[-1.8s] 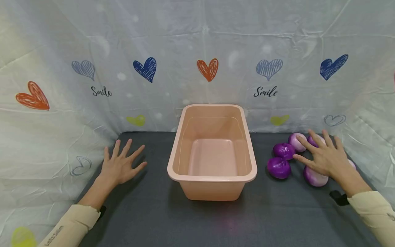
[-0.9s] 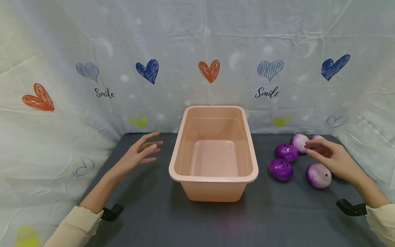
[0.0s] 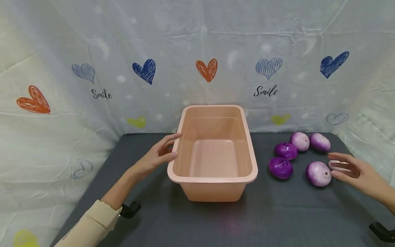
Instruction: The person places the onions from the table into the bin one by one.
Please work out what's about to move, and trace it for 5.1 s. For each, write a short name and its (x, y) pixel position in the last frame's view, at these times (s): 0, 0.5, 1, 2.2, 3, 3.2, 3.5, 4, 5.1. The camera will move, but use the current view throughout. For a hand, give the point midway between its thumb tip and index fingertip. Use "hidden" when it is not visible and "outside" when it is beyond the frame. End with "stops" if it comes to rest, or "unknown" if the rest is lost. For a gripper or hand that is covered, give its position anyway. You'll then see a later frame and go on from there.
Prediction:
purple and white onion: (318, 174) (318, 174) (318, 174) (316, 172) (306, 147) (301, 141) (293, 136) (280, 127) (241, 129)
right hand: (313, 162) (314, 171) (305, 170) (301, 169) (295, 146) (290, 140) (282, 134) (269, 125) (235, 123)

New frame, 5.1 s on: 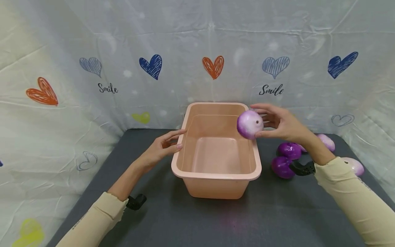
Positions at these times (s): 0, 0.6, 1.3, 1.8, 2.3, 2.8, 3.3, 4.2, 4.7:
purple and white onion: (250, 125) (213, 171) stops
right hand: (240, 121) (250, 124) (281, 135) (290, 142) (291, 155) (304, 158) (338, 158) (343, 160) (335, 159)

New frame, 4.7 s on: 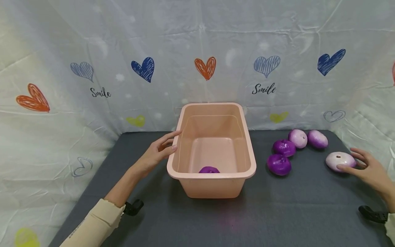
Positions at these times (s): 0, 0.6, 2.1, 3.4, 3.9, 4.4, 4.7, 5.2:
flat pale purple onion: (341, 162) (341, 162) (324, 139) (282, 118) (260, 117) (244, 119) (218, 165) (218, 165)
right hand: (328, 154) (321, 158) (309, 135) (268, 117) (246, 115) (230, 118) (229, 118) (245, 121)

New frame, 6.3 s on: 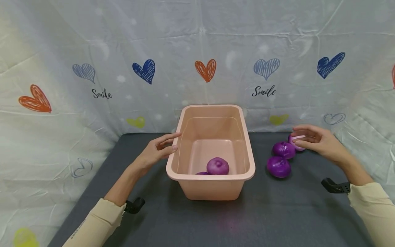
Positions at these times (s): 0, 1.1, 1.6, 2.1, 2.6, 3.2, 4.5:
purple and white onion: (317, 143) (317, 143) (317, 143) (317, 143) (318, 143) (325, 143) (311, 136)
right hand: (280, 135) (310, 140) (305, 138) (302, 139) (300, 140) (308, 140) (298, 134)

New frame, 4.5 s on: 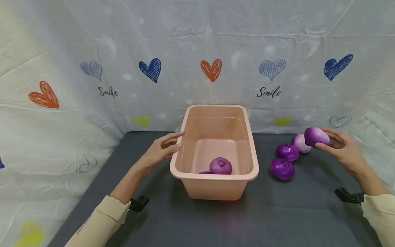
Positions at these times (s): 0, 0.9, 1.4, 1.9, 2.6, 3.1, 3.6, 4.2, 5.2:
purple and white onion: (317, 137) (290, 129) (273, 123) (254, 120) (222, 150) stops
right hand: (303, 136) (278, 128) (261, 122) (243, 120) (231, 124) (249, 126) (265, 131) (285, 135) (291, 138)

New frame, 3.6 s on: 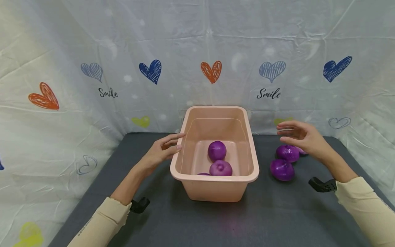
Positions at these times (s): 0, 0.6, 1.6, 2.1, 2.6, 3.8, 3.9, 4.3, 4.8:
purple and white onion: (302, 149) (302, 149) (302, 149) (302, 149) (301, 144) (309, 140) (308, 139) (299, 135) (286, 128)
right hand: (265, 132) (285, 136) (291, 140) (288, 141) (284, 142) (295, 138) (294, 137) (287, 132) (274, 125)

